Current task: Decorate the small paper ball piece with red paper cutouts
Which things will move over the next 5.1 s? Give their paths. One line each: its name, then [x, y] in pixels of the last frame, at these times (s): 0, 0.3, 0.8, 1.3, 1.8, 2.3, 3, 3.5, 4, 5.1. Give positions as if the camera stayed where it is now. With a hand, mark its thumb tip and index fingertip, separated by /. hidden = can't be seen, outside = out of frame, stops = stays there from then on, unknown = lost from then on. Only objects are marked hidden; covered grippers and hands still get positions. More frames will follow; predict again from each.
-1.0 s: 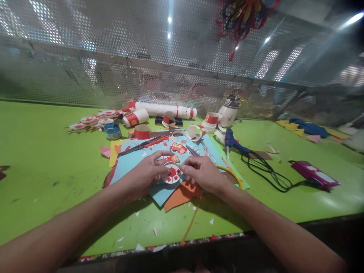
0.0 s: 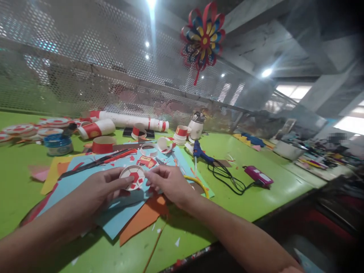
blue hot glue gun: [199, 152] [199, 152] [198, 151] [188, 158] [168, 171] [167, 174] [168, 175] [169, 176] [168, 177] [185, 159]
left hand: [141, 184]/[141, 178] [136, 174]/[136, 171] [138, 176]/[138, 172] [136, 178]/[138, 167] [135, 181]/[139, 171] [137, 182]/[140, 174] [136, 183]/[139, 175] [137, 184]/[140, 175] [136, 183]/[140, 175] [136, 180]/[139, 173]
right hand: [146, 170]/[149, 179] [196, 146]/[197, 145] [199, 157]/[201, 153] unknown

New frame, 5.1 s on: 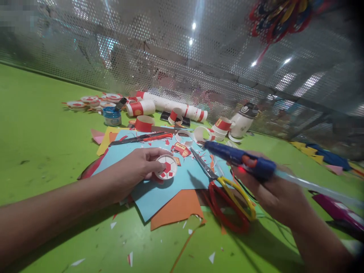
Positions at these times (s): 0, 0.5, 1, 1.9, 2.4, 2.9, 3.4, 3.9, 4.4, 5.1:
white paper ball disc with red patches: [166, 167] [164, 161] [165, 165] [166, 168] [163, 158] [160, 157] [161, 159] [166, 166] [166, 169] [167, 170]
blue hot glue gun: [243, 159] [231, 151] [240, 144] [236, 148] [239, 152] stops
small red paper cutout: hidden hidden hidden hidden hidden hidden hidden [182, 171] [177, 170] [175, 168]
left hand: [173, 167]/[175, 159] [174, 158]/[172, 149] [176, 161]/[177, 156] [176, 167]/[175, 158] [173, 159]/[172, 152] [167, 162]/[171, 149] [169, 162]/[174, 151] [174, 167]/[178, 159] [175, 170]/[177, 162] [175, 173]/[177, 162]
right hand: [236, 171]/[229, 162] [232, 160]/[231, 152] [245, 152]/[246, 142] [237, 153]/[240, 148] [203, 163]/[201, 168] [178, 175]/[176, 179] [179, 171]/[177, 177] [182, 172]/[183, 175] [178, 170]/[177, 175] [179, 170]/[176, 175]

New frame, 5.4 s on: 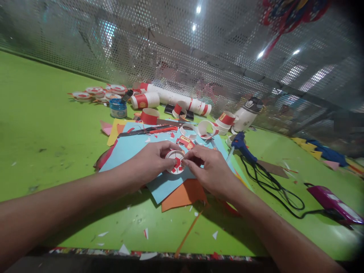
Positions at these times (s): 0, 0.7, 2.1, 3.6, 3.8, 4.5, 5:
left hand: [183, 163]/[184, 155] [182, 164]/[181, 155] [183, 165]/[182, 153] [180, 161]/[180, 148] stops
right hand: [185, 161]/[183, 165] [185, 162]/[183, 166] [191, 162]/[185, 164] [187, 160]/[180, 153] [188, 159]/[182, 153] [194, 164]/[178, 150] [191, 165]/[177, 151]

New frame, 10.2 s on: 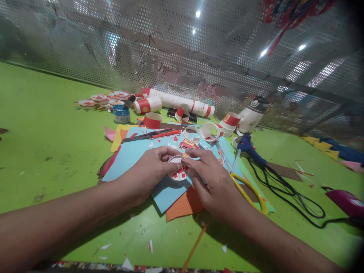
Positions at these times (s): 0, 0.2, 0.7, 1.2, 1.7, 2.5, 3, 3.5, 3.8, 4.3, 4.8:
right hand: [193, 171]/[180, 161] [193, 172]/[179, 162] [195, 172]/[179, 164] [198, 170]/[182, 164] [196, 173]/[181, 166] [195, 175]/[179, 165] [198, 171]/[184, 158] [202, 171]/[184, 163] [197, 174]/[181, 163] [199, 179]/[179, 169] [205, 161]/[197, 160]

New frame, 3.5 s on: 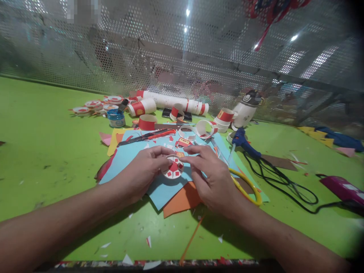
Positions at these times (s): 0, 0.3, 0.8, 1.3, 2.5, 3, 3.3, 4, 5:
white paper ball disc with red patches: [172, 167] [172, 167] [172, 168] [172, 165] [170, 173] [170, 173] [170, 173] [171, 173] [170, 153]
left hand: [178, 164]/[176, 157] [178, 162]/[179, 158] [177, 164]/[177, 157] [176, 161]/[176, 154] [183, 170]/[184, 157] [183, 171]/[184, 158] [184, 168]/[185, 158] [180, 163]/[183, 153] [181, 153]/[180, 147]
right hand: [195, 168]/[177, 161] [191, 171]/[175, 161] [193, 175]/[174, 167] [197, 158]/[189, 157] [179, 167]/[181, 179] [180, 165]/[180, 183] [181, 162]/[180, 182] [180, 164]/[180, 184] [240, 120]/[235, 129]

